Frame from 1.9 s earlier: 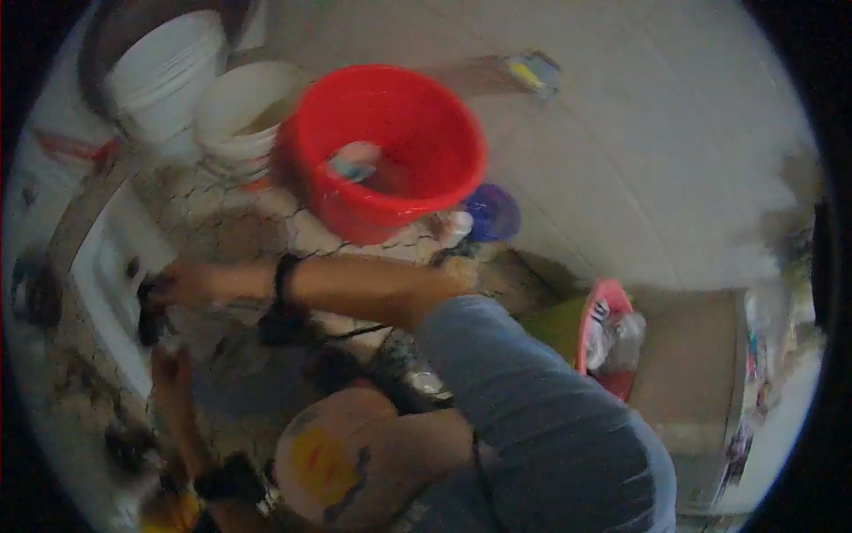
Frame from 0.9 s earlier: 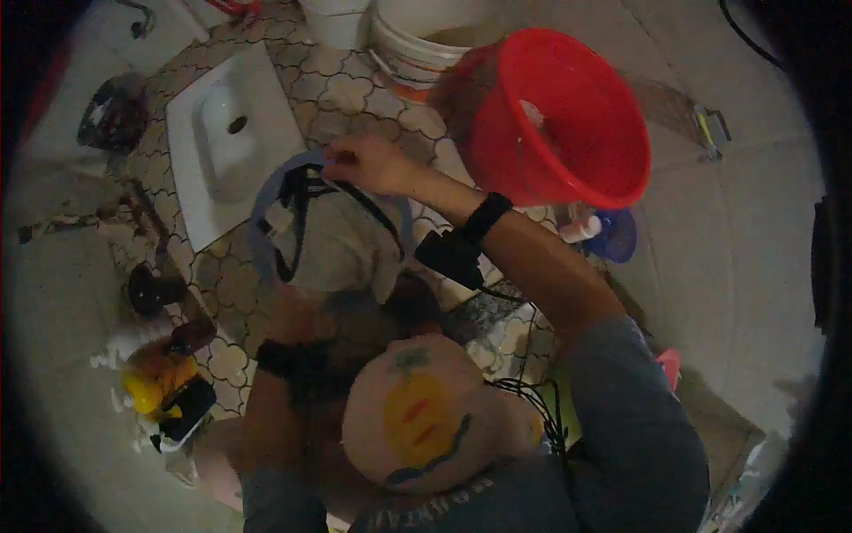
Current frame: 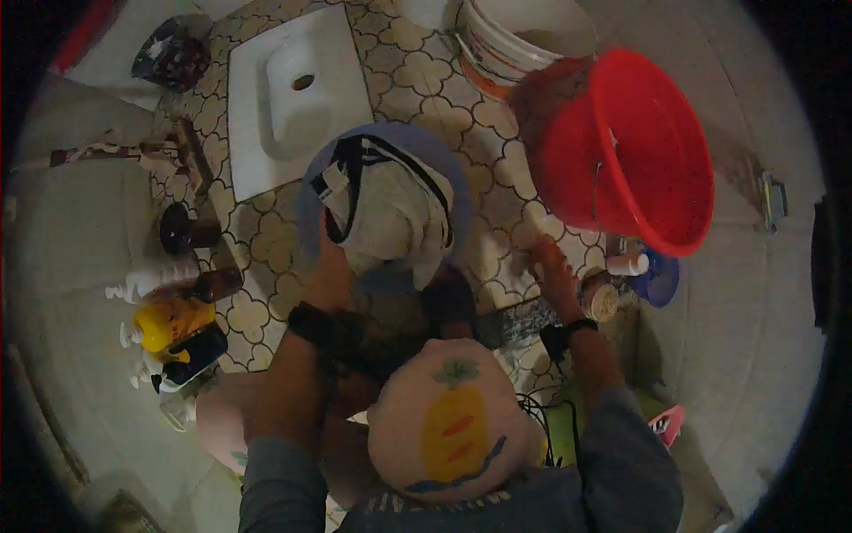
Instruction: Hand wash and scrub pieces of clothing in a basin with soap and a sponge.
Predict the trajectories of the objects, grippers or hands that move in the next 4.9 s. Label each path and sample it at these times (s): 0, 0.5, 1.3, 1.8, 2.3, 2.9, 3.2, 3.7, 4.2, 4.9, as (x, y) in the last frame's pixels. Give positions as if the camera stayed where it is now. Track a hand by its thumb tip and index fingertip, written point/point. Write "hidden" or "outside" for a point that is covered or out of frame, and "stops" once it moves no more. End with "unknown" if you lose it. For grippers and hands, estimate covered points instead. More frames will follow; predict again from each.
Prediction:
light grey garment with black trim: (389, 211) (379, 205) (391, 230) (398, 198) (398, 205) (348, 142) (346, 143) (373, 165) (384, 204) (398, 202)
yellow soap bar: (593, 286) (381, 201) (326, 134) (404, 199) (428, 148) (538, 51) (538, 131) (494, 91) (542, 97) (541, 219)
left hand: (346, 209)/(354, 191) (374, 218)/(381, 186) (356, 189)/(389, 177) (387, 158)/(404, 133) (380, 168)/(369, 173) (307, 103)/(359, 96) (256, 110)/(313, 91) (331, 141)/(363, 126) (398, 211)/(397, 179) (353, 200)/(342, 162)
right hand: (539, 275)/(544, 248) (406, 229)/(406, 171) (361, 161)/(362, 127) (428, 148)/(415, 145) (427, 134)/(420, 135) (384, 104)/(387, 84) (412, 126)/(414, 94) (403, 117)/(410, 95) (383, 135)/(395, 100) (503, 228)/(513, 200)

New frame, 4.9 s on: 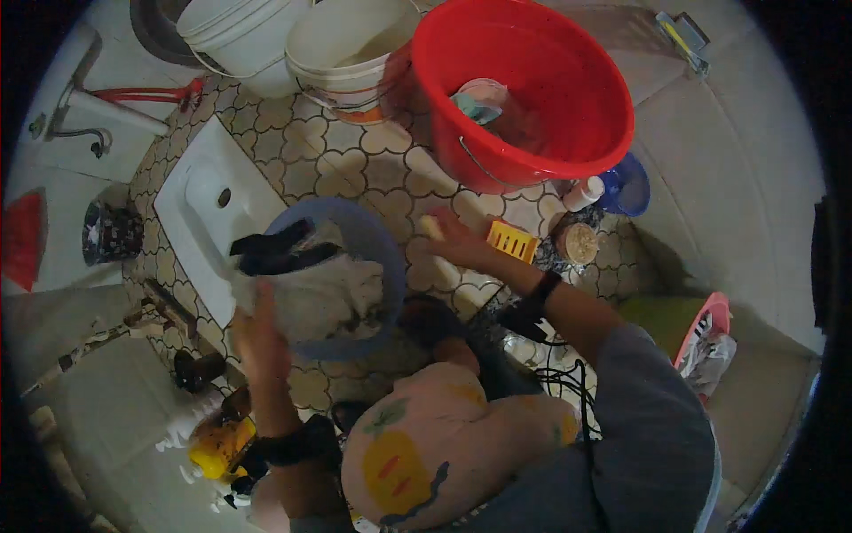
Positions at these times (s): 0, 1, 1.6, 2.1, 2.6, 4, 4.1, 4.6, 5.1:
light grey garment with black trim: (309, 286) (287, 274) (294, 281) (306, 294) (310, 267) (307, 266) (307, 261) (289, 276) (266, 254)
yellow soap bar: (433, 228) (504, 240) stops
left hand: (272, 307)/(252, 281) (255, 288)/(272, 271) (271, 302)/(290, 278) (257, 272)/(276, 263) (325, 278)/(337, 293) (300, 275)/(300, 260) (279, 281)/(295, 267) (230, 259)/(233, 259) (243, 259)/(247, 252)
right hand: (427, 243)/(423, 212) (258, 315)/(264, 298) (282, 318)/(282, 305) (275, 253)/(269, 256) (295, 305)/(302, 298) (277, 275)/(285, 270) (273, 304)/(285, 297) (274, 232)/(276, 227) (252, 209)/(250, 173)

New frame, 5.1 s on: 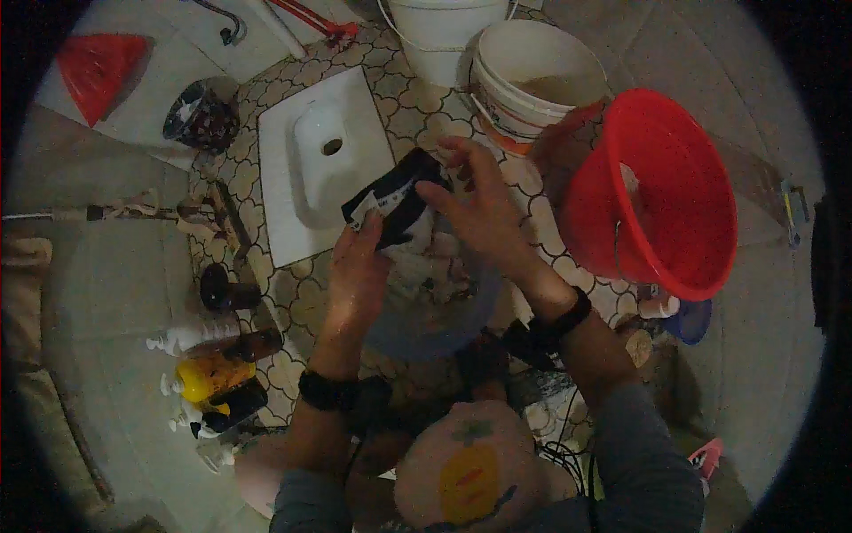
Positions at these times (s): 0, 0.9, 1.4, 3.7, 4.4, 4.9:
light grey garment with black trim: (413, 233) (408, 293) (434, 258) (380, 290) (407, 286) (421, 303)
left hand: (383, 225)/(383, 219) (388, 248)/(404, 234) (368, 275)/(386, 256) (244, 292)/(264, 287) (307, 318)/(313, 310) (383, 347)/(387, 319)
right hand: (431, 186)/(436, 148) (364, 231)/(377, 222) (359, 266)/(369, 265) (445, 228)/(450, 227) (498, 273)/(503, 255) (507, 315)/(495, 299)

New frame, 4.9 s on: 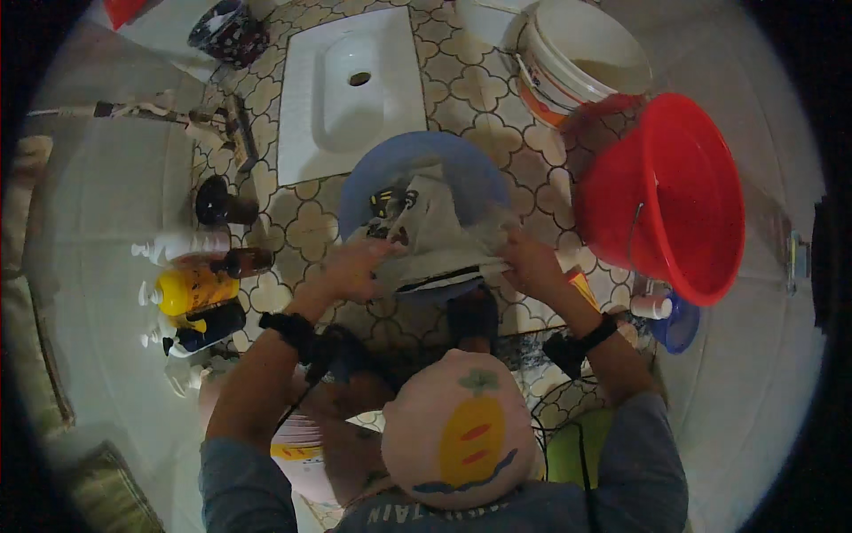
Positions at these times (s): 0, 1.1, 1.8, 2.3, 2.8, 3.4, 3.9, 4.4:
light grey garment with black trim: (429, 240) (428, 222) (437, 213) (431, 233) (444, 234) (434, 231) (435, 228) (433, 219)
yellow soap bar: (583, 289) (583, 289) (583, 289) (583, 289) (583, 289) (582, 294) (476, 192) hidden
left hand: (380, 279)/(389, 250) (420, 239)/(423, 223) (414, 190)/(421, 187) (397, 188)/(426, 195) (448, 197)/(457, 197) (405, 188)/(426, 181) (411, 196)/(440, 188) (401, 179)/(438, 182)
right hand: (512, 271)/(503, 251) (449, 203)/(459, 179) (458, 169)/(450, 171) (392, 179)/(401, 188) (526, 205)/(528, 195) (573, 303)/(578, 282) (450, 219)/(457, 175) (459, 182)/(452, 185)

